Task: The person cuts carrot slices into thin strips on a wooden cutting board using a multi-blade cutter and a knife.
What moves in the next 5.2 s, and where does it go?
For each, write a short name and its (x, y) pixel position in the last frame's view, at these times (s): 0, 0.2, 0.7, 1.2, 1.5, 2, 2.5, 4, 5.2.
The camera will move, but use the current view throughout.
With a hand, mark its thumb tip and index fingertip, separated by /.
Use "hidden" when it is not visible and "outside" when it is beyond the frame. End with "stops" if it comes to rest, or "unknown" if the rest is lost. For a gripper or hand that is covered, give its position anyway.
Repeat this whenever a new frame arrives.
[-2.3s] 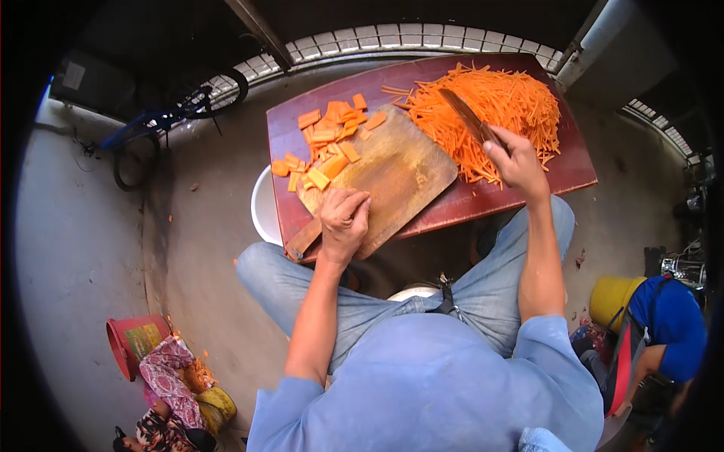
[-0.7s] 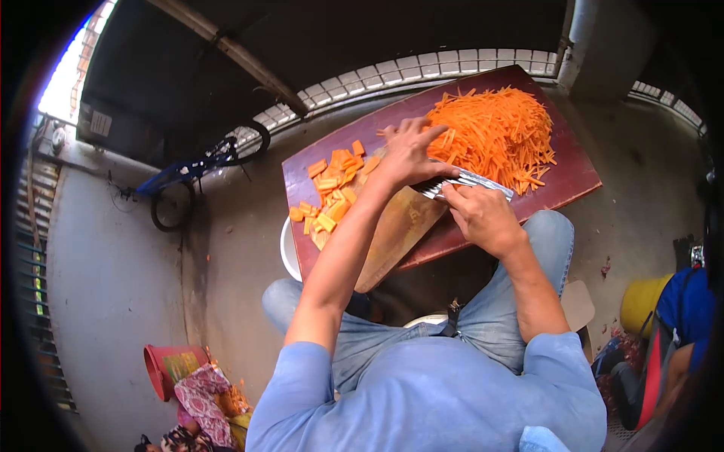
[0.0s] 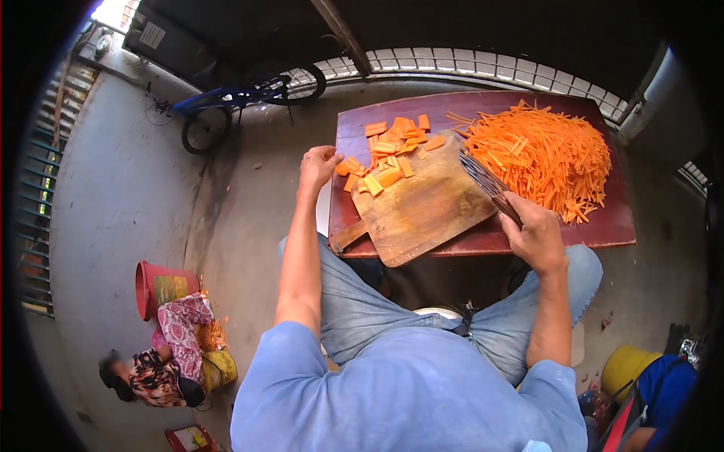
cleaver knife with wooden handle: (486, 183) (479, 184) (478, 184) (477, 185) (469, 191) (468, 195) (467, 196) (454, 217) (447, 218)
small stack of carrot slices: (343, 168) (343, 168) (356, 167) (354, 151) (379, 169) (430, 207) stops
left hand: (342, 158)/(334, 151) (341, 163)/(336, 155) (360, 172)/(361, 160) (360, 154)/(355, 150) (437, 204)/(426, 195) (429, 222)/(427, 191) (435, 220)/(440, 197) stops

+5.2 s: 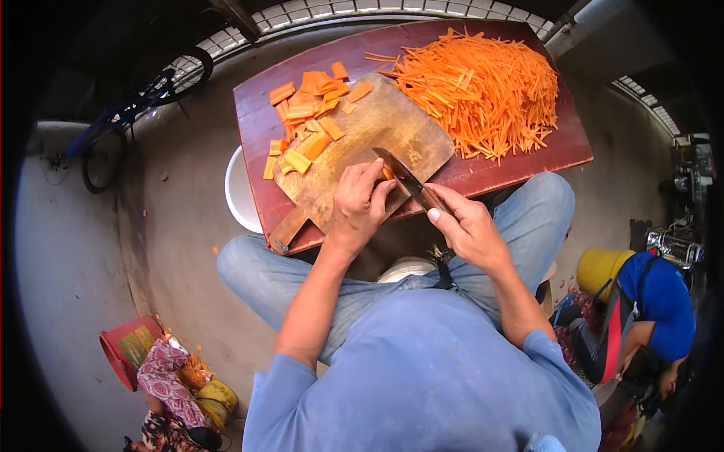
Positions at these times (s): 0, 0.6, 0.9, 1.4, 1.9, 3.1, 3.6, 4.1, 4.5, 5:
cleaver knife with wooden handle: (405, 180) (425, 196) (410, 186) (402, 179) (432, 159) (399, 174) (403, 184) (388, 169) (390, 173) (381, 164)
left hand: (386, 181)/(382, 160) (388, 183)/(382, 164) (389, 184)/(382, 163) (379, 180)/(371, 154) (374, 173)/(371, 147) (385, 188)/(384, 170) (382, 187)/(385, 170) (370, 191)/(383, 171) stops
right hand: (430, 212)/(424, 190) (454, 230)/(445, 212) (433, 220)/(426, 199) (423, 211)/(415, 187) (451, 181)/(438, 166) (420, 203)/(411, 188) (422, 213)/(414, 195) (409, 200)/(408, 190) (414, 202)/(409, 189) (403, 192)/(398, 178)

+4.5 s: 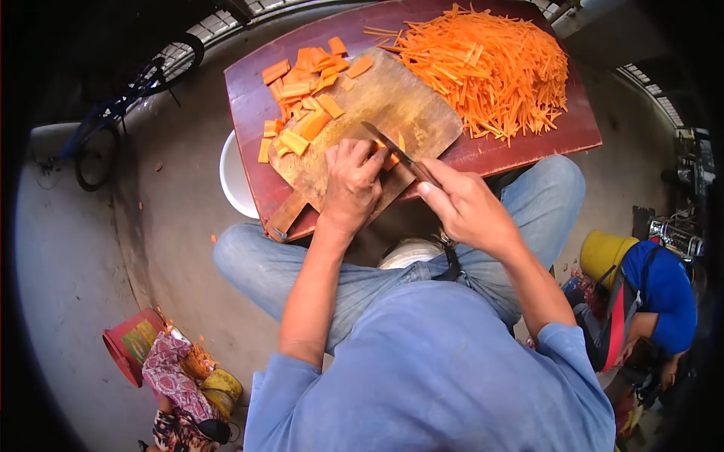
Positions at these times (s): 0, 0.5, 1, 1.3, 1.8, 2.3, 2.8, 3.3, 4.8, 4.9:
cleaver knife with wooden handle: (397, 153) (387, 143) (391, 151) (387, 147) (381, 145) (380, 143) (377, 147) (372, 144) (377, 156) (372, 150)
left hand: (373, 168)/(387, 147) (375, 170)/(385, 152) (373, 170)/(383, 154) (370, 171)/(384, 153) (372, 171)/(383, 154) (374, 169)/(382, 157) (374, 171)/(381, 160) (373, 169)/(381, 160) (372, 172)/(373, 172) (373, 171)/(373, 171)
right hand: (424, 185)/(418, 170) (410, 173)/(405, 158) (417, 179)/(411, 166) (411, 175)/(405, 159) (406, 175)/(399, 159) (408, 171)/(404, 163) (404, 176)/(402, 168) (400, 167)/(397, 159) (398, 175)/(395, 166) (396, 169)/(392, 159)

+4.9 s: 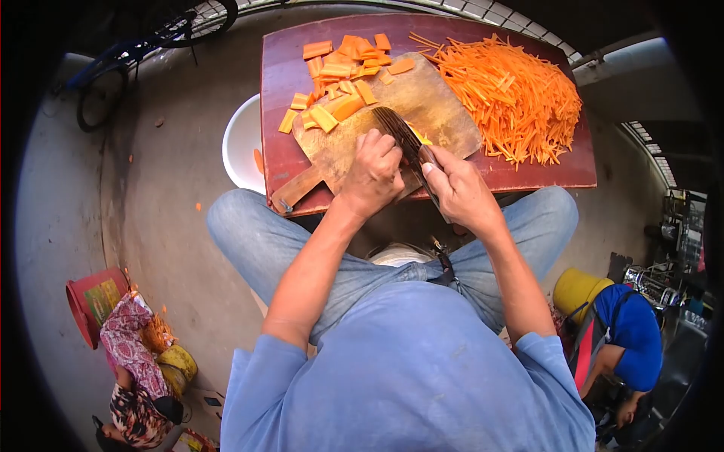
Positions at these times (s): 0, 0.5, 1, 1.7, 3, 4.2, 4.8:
cleaver knife with wooden handle: (406, 141) (407, 143) (425, 142) (464, 136) (482, 110) (507, 116) (519, 122)
small stack of carrot slices: hidden (404, 161) (400, 165) (394, 170) (380, 153) stops
left hand: (395, 163)/(396, 163) (393, 163)/(396, 161) (393, 152)/(393, 149) (395, 173)/(390, 165) (377, 162)/(380, 140) (466, 132)/(468, 97) (488, 93)/(484, 77)
right hand: (425, 164)/(422, 155) (425, 167)/(420, 155) (448, 166)/(438, 156) (489, 153)/(478, 159) (497, 127)/(487, 126) (524, 133)/(510, 119) (545, 134)/(528, 122)

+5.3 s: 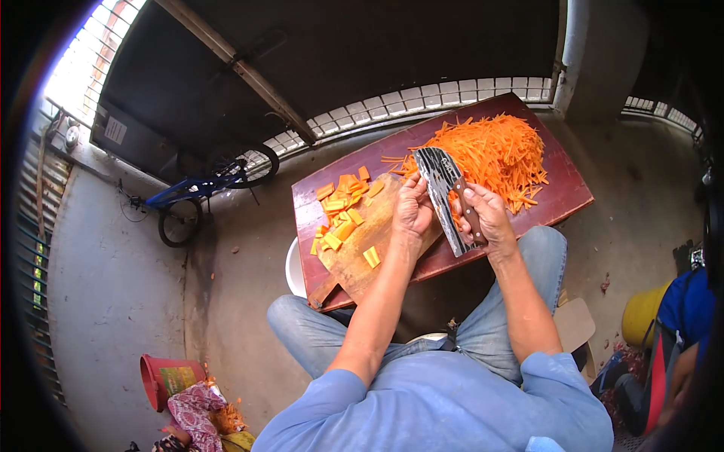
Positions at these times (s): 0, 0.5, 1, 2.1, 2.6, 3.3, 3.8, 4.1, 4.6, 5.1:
cleaver knife with wooden handle: (446, 192) (454, 182) (442, 190) (384, 263) (374, 254) (365, 257) (363, 259) (363, 260) (357, 257) (362, 263)
left hand: (424, 176)/(426, 166) (423, 180)/(421, 172) (399, 227)/(397, 213) (375, 266)/(370, 262) (373, 265)/(370, 259) (367, 269)/(368, 262) (364, 269)/(364, 265) stops
right hand: (466, 189)/(454, 186) (474, 181)/(464, 180) (459, 194)/(452, 186) (403, 287)/(402, 265) (390, 274)/(386, 258) (380, 276)/(378, 260) (378, 277)/(373, 260) (378, 279)/(375, 264) (372, 276)/(368, 259) (374, 282)/(370, 265)

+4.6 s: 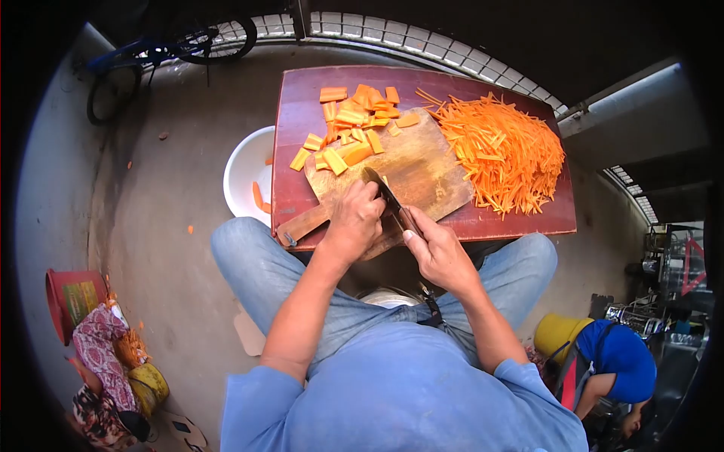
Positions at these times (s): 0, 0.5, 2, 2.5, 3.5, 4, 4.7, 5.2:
cleaver knife with wooden handle: (390, 201) (397, 212) (417, 211) (470, 180) (422, 199) (420, 202) (425, 214) (428, 220)
stack of long carrot slices: (354, 153) (354, 153) (354, 153) (357, 153) (404, 205) stops
left hand: (372, 213)/(378, 210) (371, 216)/(374, 214) (374, 196)/(374, 193) (353, 171)/(350, 148) (407, 215)/(405, 199) (404, 225)/(410, 202) (402, 216)/(404, 197) (399, 212)/(403, 199)
right hand: (407, 233)/(404, 209) (410, 243)/(405, 217) (435, 241)/(425, 219) (483, 195)/(475, 178) (438, 231)/(436, 209) (434, 238)/(431, 215) (440, 247)/(437, 224) (445, 251)/(443, 225)

